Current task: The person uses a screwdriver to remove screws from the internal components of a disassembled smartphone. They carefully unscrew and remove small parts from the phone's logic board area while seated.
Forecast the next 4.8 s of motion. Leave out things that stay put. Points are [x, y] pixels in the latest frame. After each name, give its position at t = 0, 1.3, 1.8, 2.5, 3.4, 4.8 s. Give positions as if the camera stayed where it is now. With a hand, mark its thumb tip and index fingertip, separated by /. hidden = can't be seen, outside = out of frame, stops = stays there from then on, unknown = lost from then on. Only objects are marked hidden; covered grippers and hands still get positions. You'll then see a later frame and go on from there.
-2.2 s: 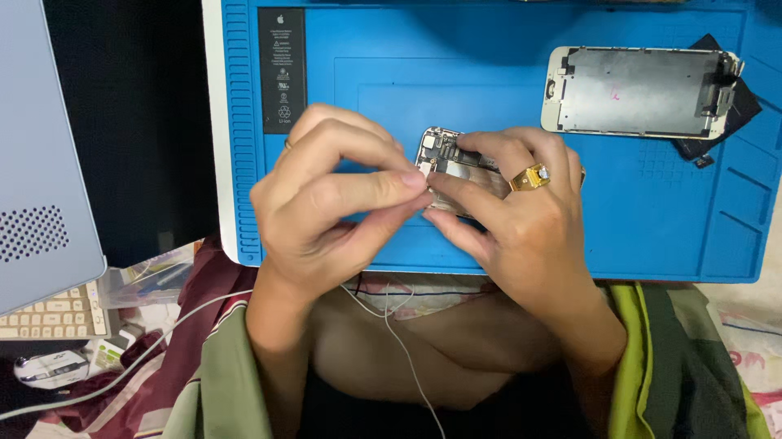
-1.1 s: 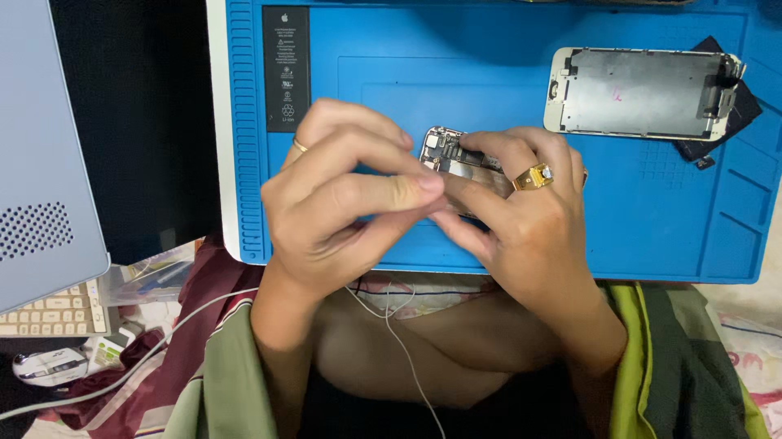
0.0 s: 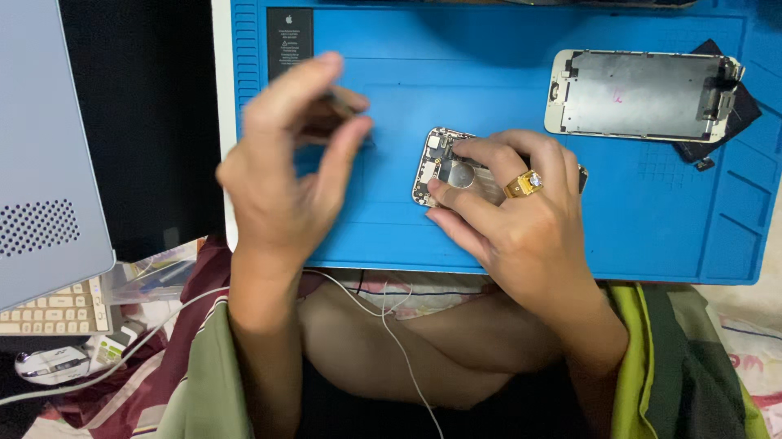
gold precision screwdriver: [343, 112] [396, 146] [407, 148] [411, 152] [412, 152] hidden
left hand: [362, 115]/[321, 63] [405, 147]/[346, 89] [417, 154]/[363, 93] [421, 155]/[372, 99] [420, 155]/[374, 103] [430, 176]/[410, 152]
right hand: [429, 196]/[437, 188] [446, 181]/[467, 182] [448, 181]/[467, 187] [447, 181]/[469, 187] [446, 182]/[469, 187] [430, 197]/[441, 186]

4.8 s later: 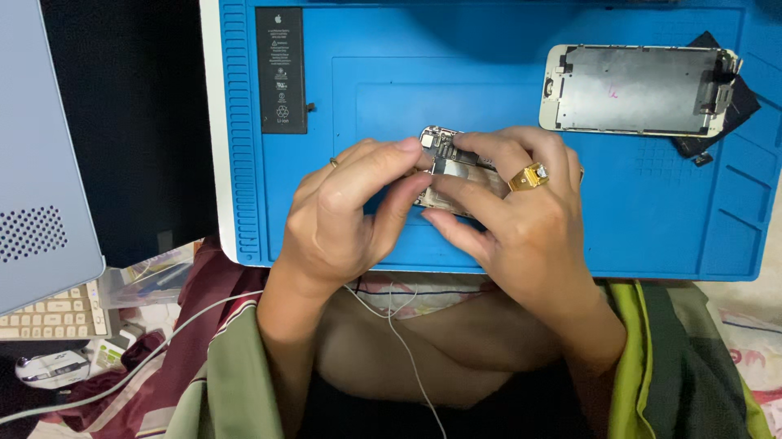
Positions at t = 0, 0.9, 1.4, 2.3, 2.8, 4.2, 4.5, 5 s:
left hand: [422, 175]/[400, 151] [430, 174]/[448, 168] [431, 174]/[452, 176] [446, 195]/[437, 179] [432, 179]/[441, 172] [445, 190]/[454, 188] [435, 182]/[429, 176] [405, 146]/[382, 90]
right hand: [424, 196]/[434, 185] [421, 193]/[438, 178] [426, 190]/[441, 178] [428, 198]/[443, 182] [420, 195]/[432, 178] [425, 191]/[454, 185] [421, 193]/[433, 180] [424, 200]/[439, 180]

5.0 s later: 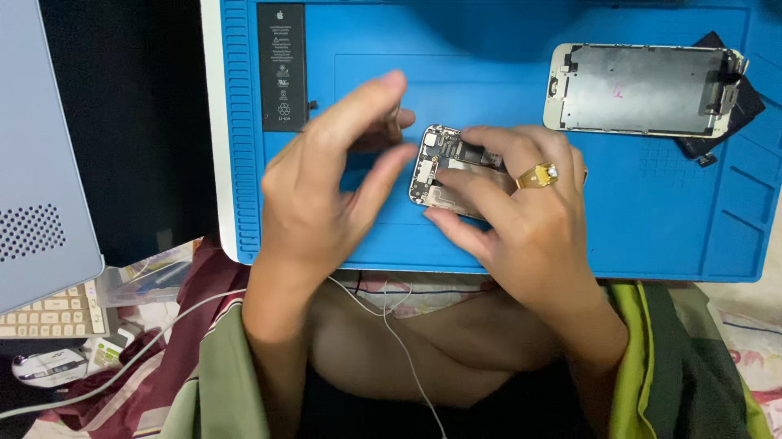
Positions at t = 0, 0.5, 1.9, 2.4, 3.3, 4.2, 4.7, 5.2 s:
gold precision screwdriver: [395, 124] [291, 84] [397, 131] [405, 140] [380, 133] [381, 137] [388, 140] hidden
left hand: [409, 146]/[387, 89] [301, 85]/[228, 21] [407, 141]/[349, 68] [415, 151]/[358, 80] [394, 139]/[334, 86] [389, 137]/[348, 91] [398, 139]/[365, 93] [430, 164]/[425, 157]
right hand: [427, 199]/[442, 179] [424, 203]/[448, 166] [450, 178]/[464, 184] [445, 183]/[464, 178] [532, 153]/[516, 165] [481, 171]/[470, 173] stops

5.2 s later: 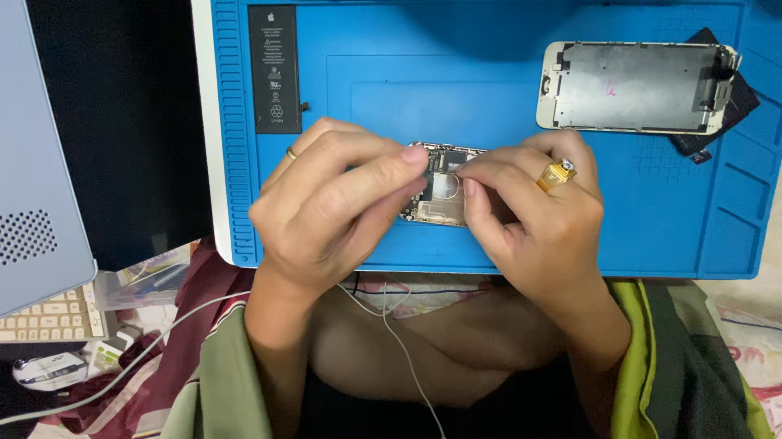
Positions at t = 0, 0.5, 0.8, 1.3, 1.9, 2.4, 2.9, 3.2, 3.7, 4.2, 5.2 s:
left hand: [420, 165]/[413, 158] [417, 177]/[414, 166] [424, 176]/[406, 162] [410, 167]/[410, 160] [429, 172]/[408, 166] [413, 166]/[410, 154] [413, 162]/[421, 158] [408, 160]/[415, 152] [415, 163]/[415, 156] [356, 125]/[351, 107] [364, 125]/[302, 53]

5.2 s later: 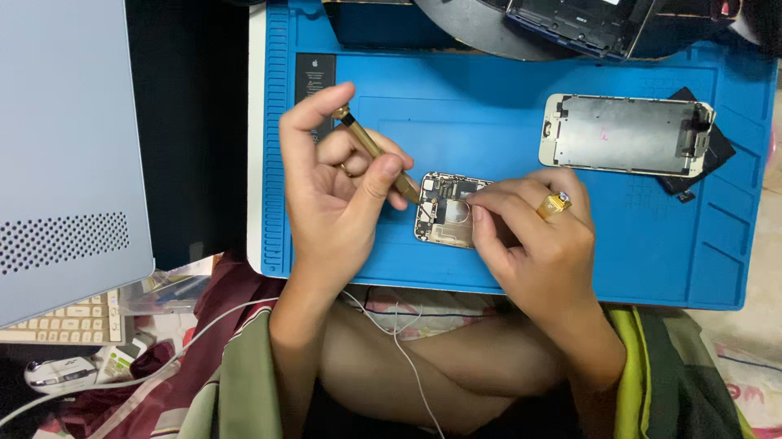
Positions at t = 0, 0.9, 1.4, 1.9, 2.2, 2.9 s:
gold precision screwdriver: [378, 156] [333, 169] [345, 173] [359, 177] [367, 181] [406, 213]
left hand: [394, 155]/[347, 96] [392, 174]/[359, 186] [406, 181]/[372, 192] [419, 190]/[382, 198] [427, 197]/[394, 202] [455, 223]/[420, 224]

